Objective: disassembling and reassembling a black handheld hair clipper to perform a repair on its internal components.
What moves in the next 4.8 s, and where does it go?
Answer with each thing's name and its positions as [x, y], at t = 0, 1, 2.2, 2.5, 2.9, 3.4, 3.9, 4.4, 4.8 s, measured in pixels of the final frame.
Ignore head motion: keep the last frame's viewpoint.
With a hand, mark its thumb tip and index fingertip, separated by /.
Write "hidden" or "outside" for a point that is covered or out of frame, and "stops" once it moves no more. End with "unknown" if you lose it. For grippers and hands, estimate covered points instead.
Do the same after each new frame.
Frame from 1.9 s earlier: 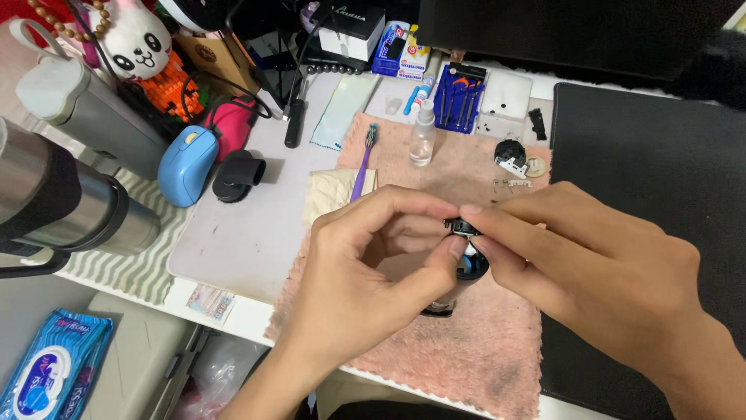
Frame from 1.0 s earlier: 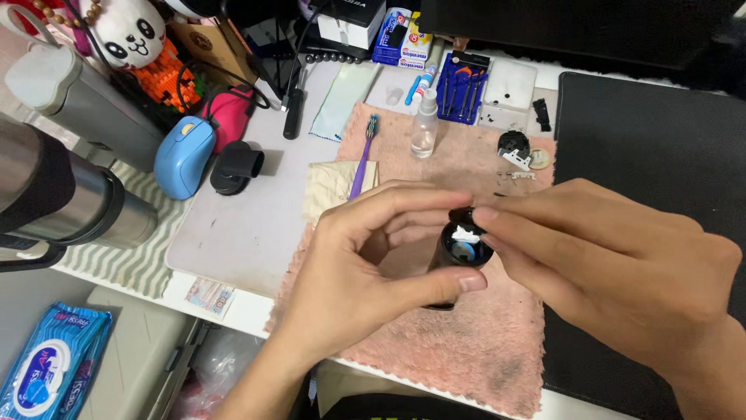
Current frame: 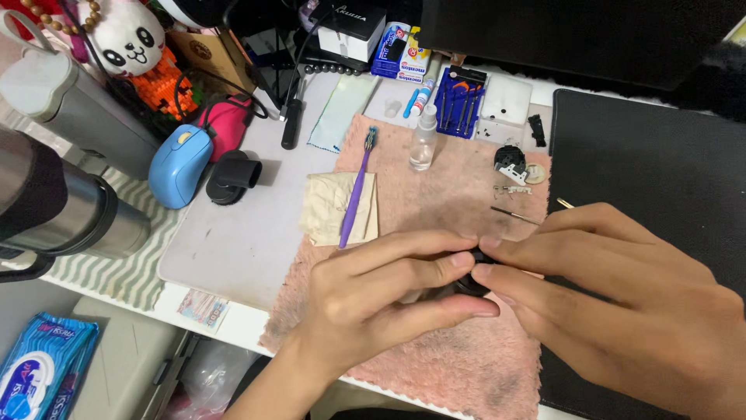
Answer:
black hair clipper: [457, 287] [451, 313] [466, 318] [470, 311] [565, 313] [524, 321] [496, 356] [469, 353] [444, 327]
thin silver precision screwdriver: [532, 274] [533, 308] hidden hidden [634, 331] [627, 330] [620, 330] stops
left hand: [486, 313]/[468, 265] [491, 353]/[458, 290] [512, 358]/[438, 318] [521, 365]/[496, 287] [589, 355]/[594, 282] [543, 354]/[503, 315] [519, 391]/[516, 331] [478, 376]/[502, 320] [447, 349]/[477, 297]
right hand: [502, 290]/[478, 274] [510, 331]/[482, 308] [505, 341]/[500, 324] [524, 334]/[510, 295] [618, 341]/[596, 284] [584, 350]/[587, 313] [534, 393]/[551, 357] [515, 391]/[527, 356] [492, 383]/[499, 334]

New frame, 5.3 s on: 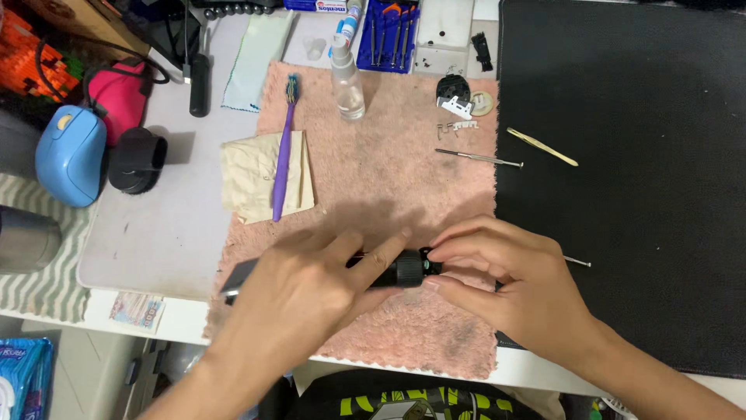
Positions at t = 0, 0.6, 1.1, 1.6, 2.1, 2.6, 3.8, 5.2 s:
black hair clipper: [361, 271] [387, 251] [399, 241] [395, 230] [378, 207] [354, 221] [359, 211] [354, 213]
left hand: [397, 292]/[409, 223] [371, 256]/[421, 223] [411, 254]/[402, 201] [441, 232]/[413, 171] [425, 194]/[411, 159] [401, 185]/[387, 156] [389, 175]/[380, 141] [381, 164]/[378, 130]
right hand: [430, 286]/[426, 259] [452, 240]/[446, 243] [439, 219]/[444, 210] [446, 191]/[452, 178] [428, 170]/[426, 147] [421, 143]/[404, 129] [489, 39]/[480, 33] [401, 134]/[401, 136]

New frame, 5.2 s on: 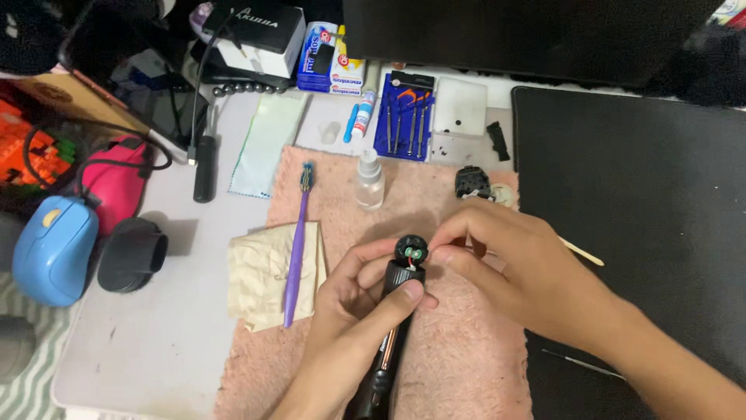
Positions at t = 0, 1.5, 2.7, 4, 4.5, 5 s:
left hand: [417, 287]/[411, 245] [421, 293]/[406, 262] [416, 287]/[404, 264] [413, 270]/[409, 256] [413, 269]/[406, 257] [413, 270]/[401, 258]
right hand: [440, 256]/[438, 255] [440, 251]/[434, 254] [428, 253]/[427, 263] [428, 259]/[419, 260] [533, 243]/[522, 232] [541, 275]/[539, 263]

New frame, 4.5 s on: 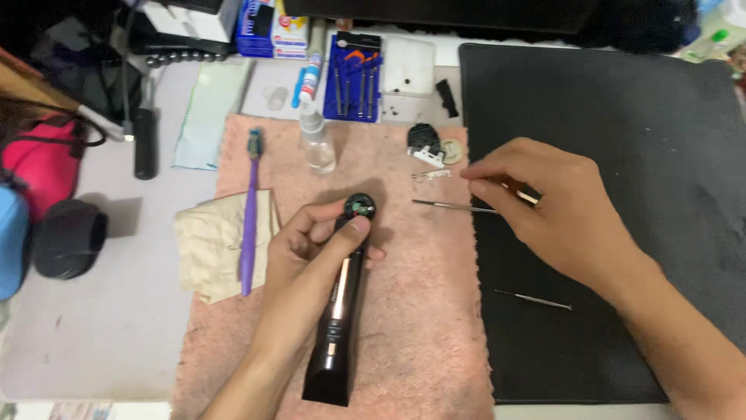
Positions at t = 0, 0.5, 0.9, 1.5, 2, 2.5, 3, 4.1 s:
silver precision screwdriver with dark tip: [457, 207] [459, 202] [462, 203] [400, 212] [394, 212] [366, 207] hidden hidden
right hand: [475, 185]/[464, 176] [487, 218]/[484, 207] [463, 201]/[464, 195] [404, 217]/[403, 204] [391, 220]/[390, 206] [371, 202]/[434, 206] [374, 217]/[422, 210] [393, 204]/[414, 195]

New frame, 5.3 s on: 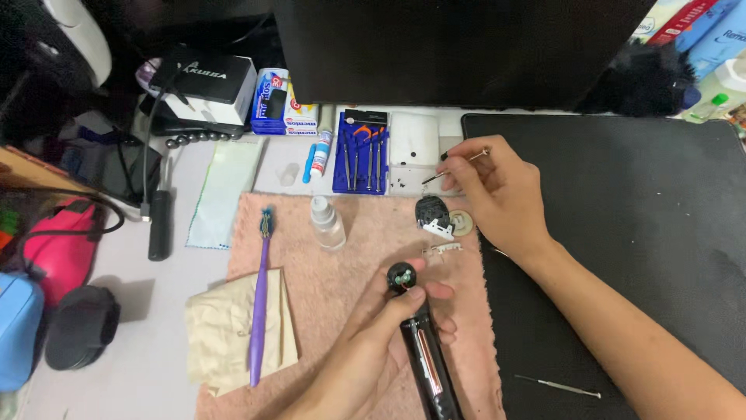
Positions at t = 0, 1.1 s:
left hand: [418, 293]/[425, 263] [392, 278]/[427, 267]

